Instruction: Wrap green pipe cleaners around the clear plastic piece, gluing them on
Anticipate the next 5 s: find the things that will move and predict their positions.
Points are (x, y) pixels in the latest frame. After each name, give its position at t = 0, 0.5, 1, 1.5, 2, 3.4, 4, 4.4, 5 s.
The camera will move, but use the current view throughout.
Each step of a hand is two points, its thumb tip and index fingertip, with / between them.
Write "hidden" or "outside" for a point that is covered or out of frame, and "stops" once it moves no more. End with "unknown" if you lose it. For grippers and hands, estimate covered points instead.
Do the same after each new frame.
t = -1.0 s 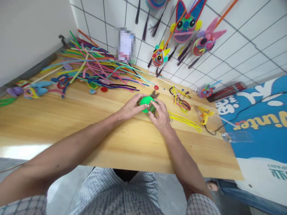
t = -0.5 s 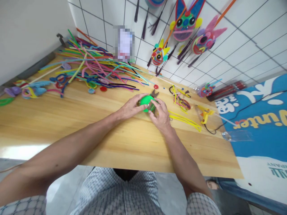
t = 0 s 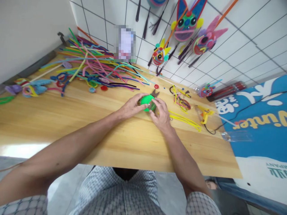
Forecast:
yellow hot glue gun: (206, 114) (206, 114) (206, 114) (206, 114) (206, 114) (195, 103) (173, 103) stops
left hand: (148, 106)/(149, 96) (148, 106)/(149, 97) (147, 104)/(149, 98) (147, 106)/(149, 97) (148, 106)/(149, 96) (148, 106)/(152, 94) (148, 107)/(155, 94) stops
right hand: (151, 110)/(150, 99) (151, 110)/(151, 99) (150, 111)/(150, 99) (150, 111)/(150, 99) (151, 109)/(153, 98) (185, 106)/(190, 106) (166, 108)/(170, 108) (166, 109)/(169, 109) (165, 109)/(170, 111)

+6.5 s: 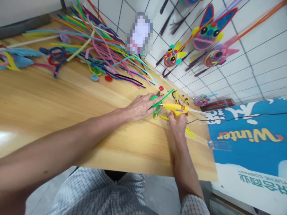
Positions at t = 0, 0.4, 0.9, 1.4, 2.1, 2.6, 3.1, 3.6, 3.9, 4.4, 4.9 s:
yellow hot glue gun: (176, 109) (177, 109) (181, 110) (204, 117) (200, 118) stops
left hand: (154, 108)/(164, 97) (154, 108)/(164, 97) (153, 108)/(162, 97) (155, 108)/(160, 97) (155, 108)/(160, 97) (154, 108)/(161, 97) (154, 108)/(161, 97) (154, 109)/(161, 100) (155, 109)/(160, 104) stops
right hand: (170, 113)/(174, 115) (170, 113)/(175, 116) (174, 112)/(177, 115) (199, 119)/(201, 119) (194, 120)/(198, 119) (163, 100)/(159, 95) (163, 100)/(161, 102) (162, 101)/(161, 102) (162, 102)/(161, 102) (162, 103)/(160, 101) (156, 110)/(158, 100)

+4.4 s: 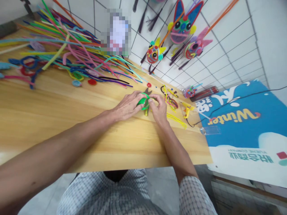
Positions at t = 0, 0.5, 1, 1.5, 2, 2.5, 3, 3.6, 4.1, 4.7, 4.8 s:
left hand: (143, 105)/(147, 99) (143, 105)/(147, 99) (143, 105)/(146, 98) (143, 105)/(144, 95) (143, 105)/(144, 95) (141, 100)/(143, 96) (142, 102)/(142, 96) (143, 105)/(143, 95) (143, 106)/(144, 95) (142, 102)/(143, 96) (142, 101)/(143, 96)
right hand: (149, 99)/(148, 98) (145, 106)/(145, 97) (143, 107)/(145, 96) stops

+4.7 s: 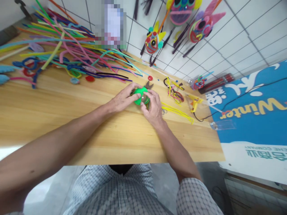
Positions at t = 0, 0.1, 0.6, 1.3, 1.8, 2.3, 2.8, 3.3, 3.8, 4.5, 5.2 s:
left hand: (140, 96)/(142, 89) (140, 95)/(142, 90) (141, 96)/(143, 90) (142, 97)/(144, 91) (143, 101)/(144, 89) (143, 99)/(145, 89) (143, 96)/(144, 90) (142, 96)/(143, 89) (142, 95)/(143, 88) (141, 96)/(143, 89) (140, 93)/(143, 89)

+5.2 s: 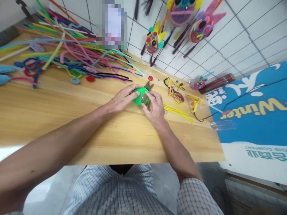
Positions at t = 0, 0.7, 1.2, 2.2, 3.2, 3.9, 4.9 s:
yellow hot glue gun: (196, 102) (196, 102) (196, 102) (196, 102) (196, 102) (197, 102) (166, 97)
left hand: (140, 94)/(143, 89) (142, 97)/(144, 90) (142, 97)/(143, 91) (141, 95)/(143, 89) (142, 96)/(144, 89) stops
right hand: (143, 103)/(144, 91) (143, 103)/(143, 92) (144, 104)/(142, 93) (144, 104)/(142, 92) (148, 101)/(151, 89) (193, 107)/(197, 106) (158, 102)/(162, 101)

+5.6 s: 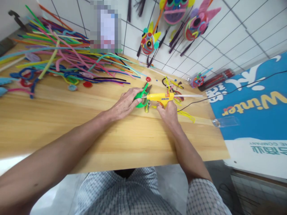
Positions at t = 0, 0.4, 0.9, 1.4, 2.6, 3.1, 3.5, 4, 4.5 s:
yellow hot glue gun: (162, 98) (163, 98) (163, 97) (163, 97) (162, 98) (163, 97) (200, 91) (197, 100) (197, 104)
right hand: (158, 104)/(159, 103) (159, 104)/(159, 104) (159, 103)/(160, 104) (159, 103)/(160, 103) (159, 104)/(158, 104) (159, 103)/(159, 103) (192, 95)/(195, 94) (193, 104)/(195, 104) (160, 102)/(155, 93)

